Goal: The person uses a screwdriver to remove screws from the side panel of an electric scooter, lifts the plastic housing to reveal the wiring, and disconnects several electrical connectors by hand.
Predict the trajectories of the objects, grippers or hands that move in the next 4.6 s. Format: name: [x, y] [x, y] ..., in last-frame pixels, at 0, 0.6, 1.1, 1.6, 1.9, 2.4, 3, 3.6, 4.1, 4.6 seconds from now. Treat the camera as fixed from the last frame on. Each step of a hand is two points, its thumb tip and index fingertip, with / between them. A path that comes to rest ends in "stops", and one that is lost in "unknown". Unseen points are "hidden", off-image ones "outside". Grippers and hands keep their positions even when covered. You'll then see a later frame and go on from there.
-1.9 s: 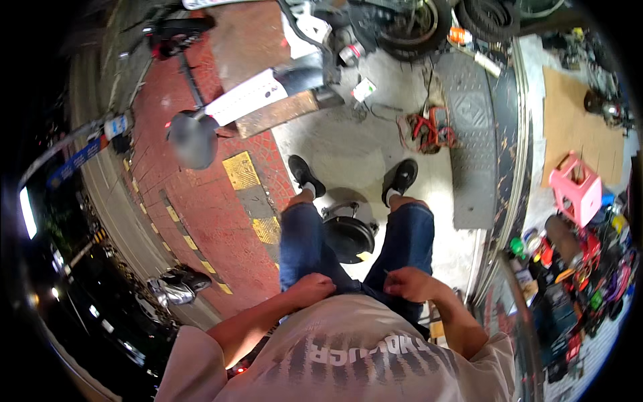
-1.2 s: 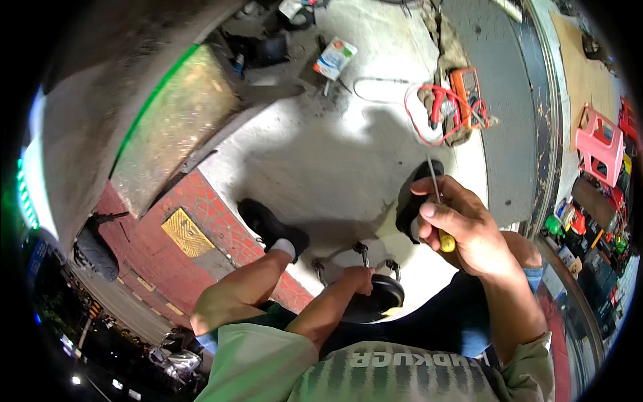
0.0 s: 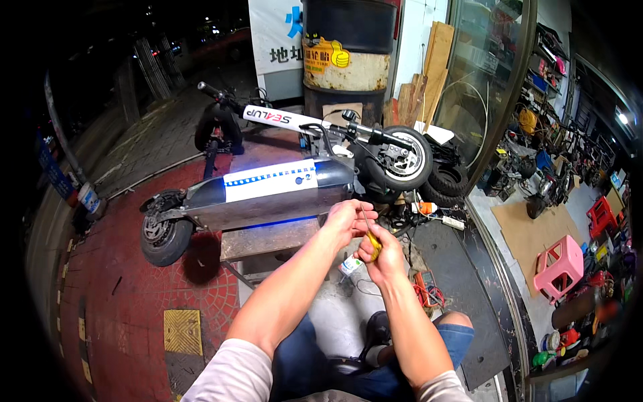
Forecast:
yellow T-handle screwdriver: [373, 239] [360, 228] [352, 230] [353, 225] [354, 215] [360, 229] [358, 223] [371, 226] [372, 227] [367, 236]
left hand: [361, 202]/[368, 207] [350, 203]/[359, 207] [344, 204]/[354, 209] [346, 202]/[353, 210] [351, 203]/[358, 207] [350, 203]/[356, 207] [354, 205]/[358, 210] [368, 213]/[366, 220] [370, 214]/[370, 221] [370, 222]/[362, 228]
right hand: [375, 224]/[362, 229] [362, 215]/[349, 216] [354, 217]/[344, 219] [354, 211]/[343, 215] [347, 214]/[351, 213] [355, 228]/[342, 232] [370, 219]/[332, 220] [383, 227]/[349, 229] [390, 230]/[359, 238] [369, 248]/[368, 245]

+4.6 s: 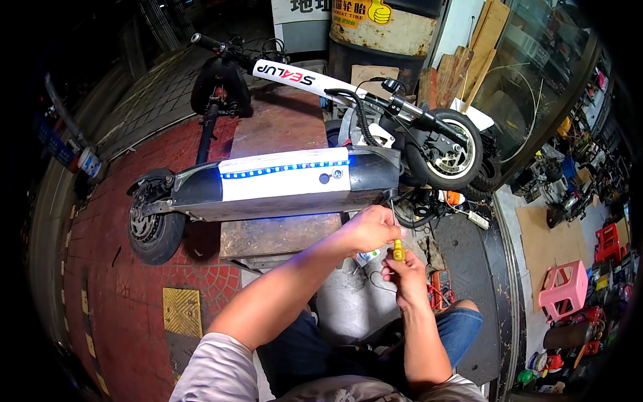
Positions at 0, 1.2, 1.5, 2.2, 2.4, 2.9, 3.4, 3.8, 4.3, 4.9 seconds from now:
right hand: [396, 258]/[395, 254] [386, 254]/[386, 257] [411, 256]/[408, 257] [363, 258]/[361, 261] [375, 259]/[374, 260] [405, 254]/[386, 256] [396, 262]/[407, 257] [385, 257]/[389, 255] [380, 262]/[372, 261] [401, 264]/[411, 254]

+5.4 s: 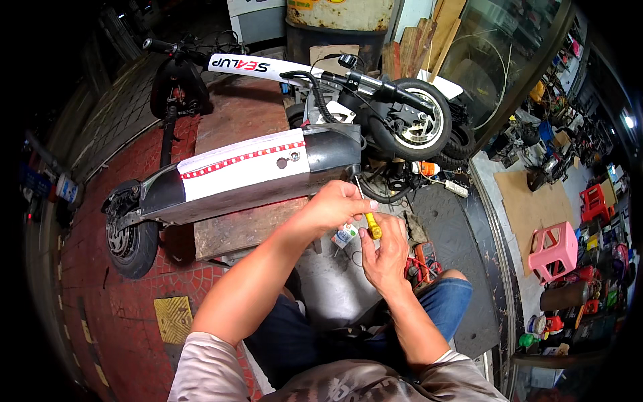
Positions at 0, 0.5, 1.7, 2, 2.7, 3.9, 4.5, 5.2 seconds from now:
yellow T-handle screwdriver: [373, 224] [375, 227] [372, 226] [372, 231] [375, 231] [370, 227] [388, 248] [476, 227]
black rubber foot with screw: [354, 171] [354, 171] [354, 171] [354, 171] [354, 171] [358, 177] [368, 203] [373, 223]
left hand: [375, 204]/[362, 210] [376, 206]/[369, 209] [376, 210]/[374, 213] [381, 210]/[377, 213] [379, 211]/[372, 213] [357, 168]/[366, 188] [362, 192]/[364, 192] [369, 237]/[367, 237]
right hand: [368, 227]/[377, 214] [368, 231]/[354, 231] [381, 230]/[360, 235] [384, 225]/[397, 215] [380, 231]/[401, 213] [356, 232]/[356, 230] [377, 249]/[377, 251] [470, 224]/[466, 236]

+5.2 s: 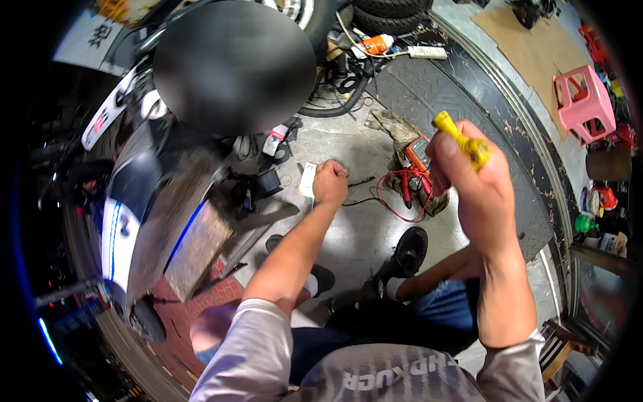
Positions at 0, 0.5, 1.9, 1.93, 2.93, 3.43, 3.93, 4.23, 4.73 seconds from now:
yellow T-handle screwdriver: [457, 138] [422, 110] [267, 205] [270, 206] [281, 200] [277, 203] [301, 199] [296, 202] [293, 204]
black rubber foot with screw: [324, 163] [346, 157] stops
left hand: [340, 171]/[338, 171] [349, 158]/[342, 152] [245, 182]/[260, 179] [244, 181]/[260, 179] [260, 166]/[273, 167] [258, 166]/[272, 166] [295, 181]/[287, 196] [288, 186]/[292, 189] [296, 183]/[293, 188]
right hand: [439, 139]/[441, 162] [405, 109]/[411, 133] [265, 210]/[258, 216] [263, 211]/[257, 216] [280, 199]/[267, 221] [283, 213]/[267, 228] [303, 198]/[301, 197] [318, 181]/[287, 211] [276, 221]/[279, 221]

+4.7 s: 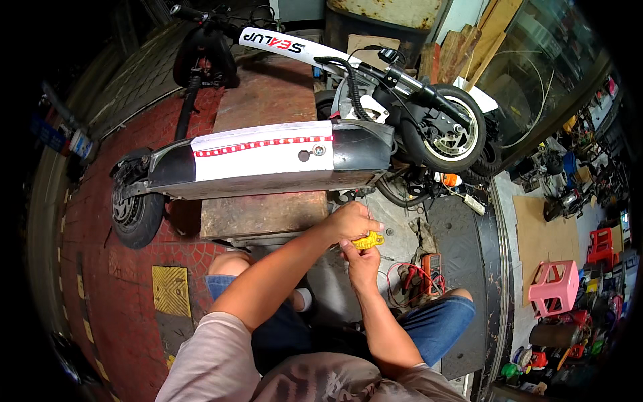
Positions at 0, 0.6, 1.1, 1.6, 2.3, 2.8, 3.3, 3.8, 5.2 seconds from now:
left hand: [379, 228]/[370, 230] [376, 230]/[371, 230] [377, 227]/[375, 224] [370, 229]/[371, 229] [376, 225]/[375, 227] [376, 226]/[375, 227] [374, 226]/[372, 227] [378, 224]/[373, 227] [376, 214]/[375, 224]
right hand: [353, 241]/[350, 243] [394, 238]/[360, 256] [350, 241]/[339, 253] [387, 239]/[365, 265] [378, 241]/[364, 261] [354, 238]/[339, 271] [392, 238]/[381, 271] [383, 242]/[370, 266] [382, 237]/[358, 257]

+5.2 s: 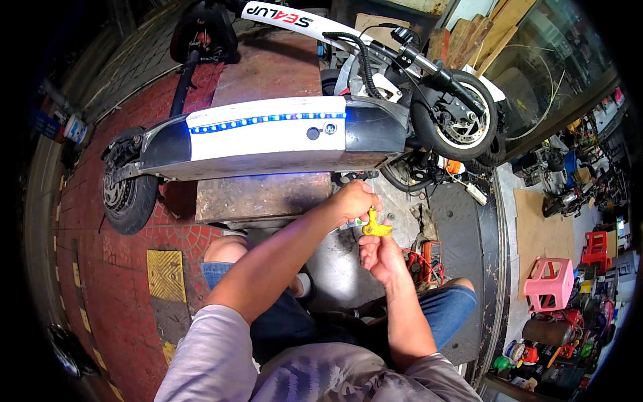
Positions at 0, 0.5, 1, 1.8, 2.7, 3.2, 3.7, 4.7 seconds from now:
yellow T-handle screwdriver: [374, 226] [373, 225] [375, 224] [380, 234] [464, 271] [463, 266] [410, 226] [277, 148]
black rubber foot with screw: [371, 174] [371, 174] [371, 174] [388, 190] [389, 211] [381, 219] hidden hidden
left hand: [381, 198]/[379, 208] [380, 196]/[380, 206] [379, 195]/[380, 204] [380, 196]/[380, 198] [387, 208]/[384, 208] [380, 220]/[375, 218] [401, 238]/[398, 225] [282, 165]/[287, 165]
right hand: [386, 222]/[360, 242] [371, 220]/[348, 234] [376, 220]/[347, 241] [386, 229]/[379, 228] [461, 270]/[460, 272] [462, 263]/[464, 256] [409, 214]/[410, 217] [157, 173]/[187, 172]

